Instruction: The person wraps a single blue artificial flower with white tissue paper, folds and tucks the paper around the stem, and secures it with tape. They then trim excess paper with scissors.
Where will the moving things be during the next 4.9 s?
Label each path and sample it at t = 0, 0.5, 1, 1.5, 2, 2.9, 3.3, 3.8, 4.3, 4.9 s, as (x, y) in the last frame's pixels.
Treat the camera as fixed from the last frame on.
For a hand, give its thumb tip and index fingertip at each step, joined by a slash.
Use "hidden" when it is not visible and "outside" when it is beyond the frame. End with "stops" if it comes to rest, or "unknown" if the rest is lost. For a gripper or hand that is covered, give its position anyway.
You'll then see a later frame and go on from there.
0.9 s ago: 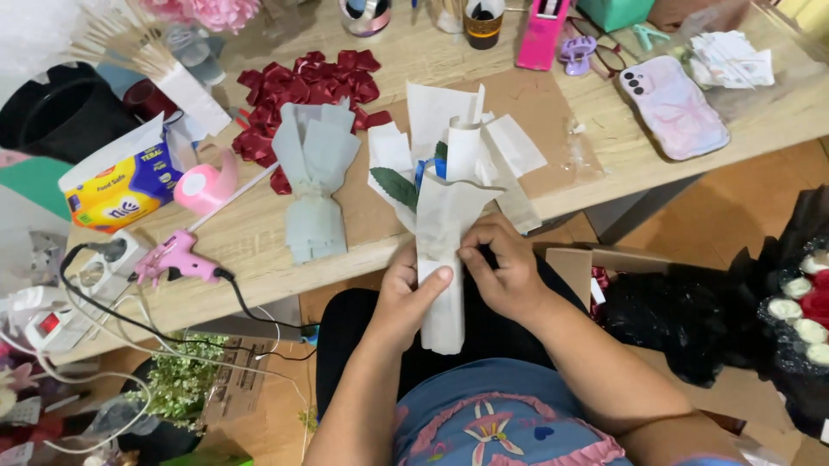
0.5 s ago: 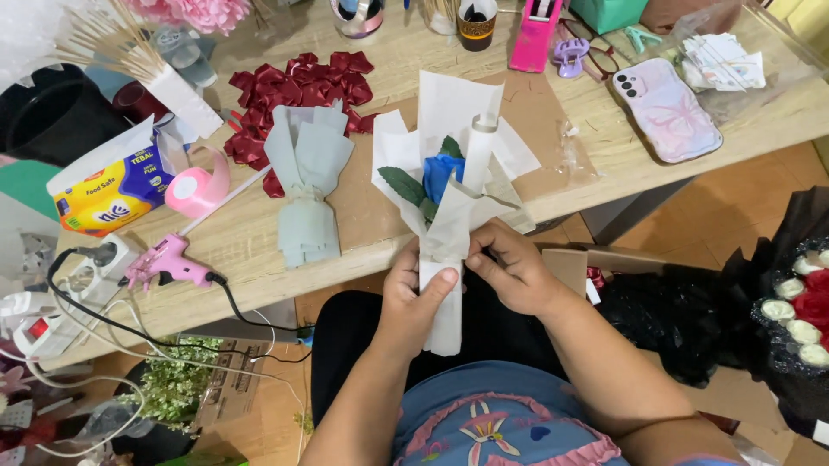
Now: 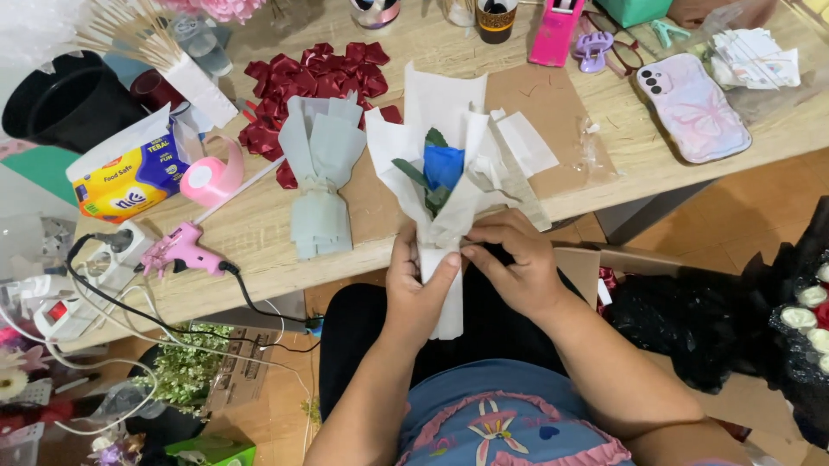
blue flower bouquet in white paper: (440, 207) (447, 203) (461, 194) (471, 181) (456, 185) (35, 359) (29, 358) (84, 294) (87, 292) (25, 309)
pale blue-grey wrapped bouquet: (319, 176) (319, 176) (319, 176) (319, 176) (319, 176) (319, 176) (319, 176) (319, 176) (345, 129) (355, 132)
left hand: (450, 256)/(424, 221) (467, 264)/(426, 222) (462, 271)/(427, 220) (444, 262)/(431, 218) (452, 265)/(415, 230) (98, 382)/(74, 378) (92, 378)/(72, 374) (136, 326)/(114, 313) (147, 322)/(115, 316) (105, 329)/(74, 324)
right hand: (465, 245)/(466, 230) (466, 247)/(464, 233) (480, 241)/(488, 228) (497, 224)/(499, 227) (489, 230)/(503, 213) (241, 86)/(245, 88) (244, 79)/(257, 85) (346, 52)/(354, 55) (322, 189)/(329, 178) (273, 207)/(289, 204)

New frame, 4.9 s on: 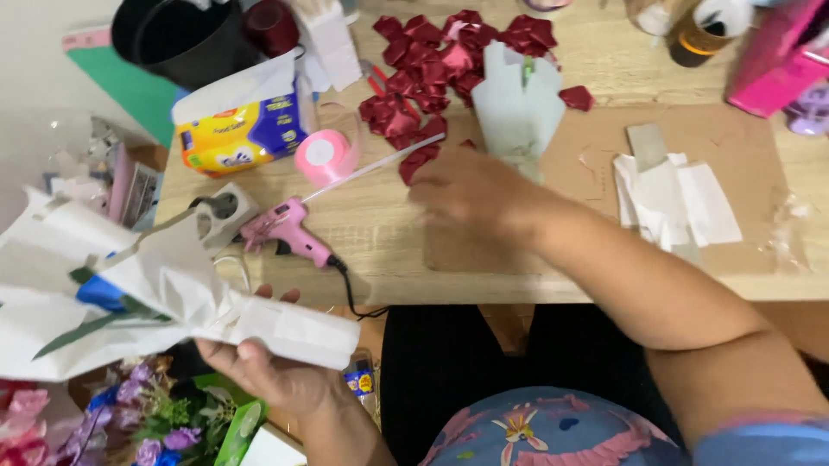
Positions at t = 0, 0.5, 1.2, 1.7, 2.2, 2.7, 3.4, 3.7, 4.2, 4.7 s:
blue flower bouquet in white paper: (162, 304) (282, 234) (201, 261) (166, 289) (197, 279) (269, 265) (342, 263) (470, 278) (515, 230) (423, 264)
red utility knife: (378, 82) (378, 82) (378, 82) (375, 80) (409, 60) (439, 85) (537, 195) (624, 284) (680, 343) (629, 327)
left hand: (250, 348)/(199, 318) (353, 302)/(297, 256) (265, 319)/(201, 303) (225, 336)/(171, 328) (250, 328)/(197, 315) (314, 321)/(260, 295) (376, 327)/(319, 287) (473, 347)/(440, 287) (510, 273)/(469, 231) (630, 379)/(625, 314)
right hand: (417, 218)/(426, 212) (580, 266)/(582, 256) (468, 109)/(460, 109) (385, 115)/(391, 81) (415, 81)/(427, 62) (456, 89)/(454, 97) (563, 225)/(526, 196) (654, 328)/(612, 297) (719, 384)/(661, 359) (660, 363)/(640, 298)

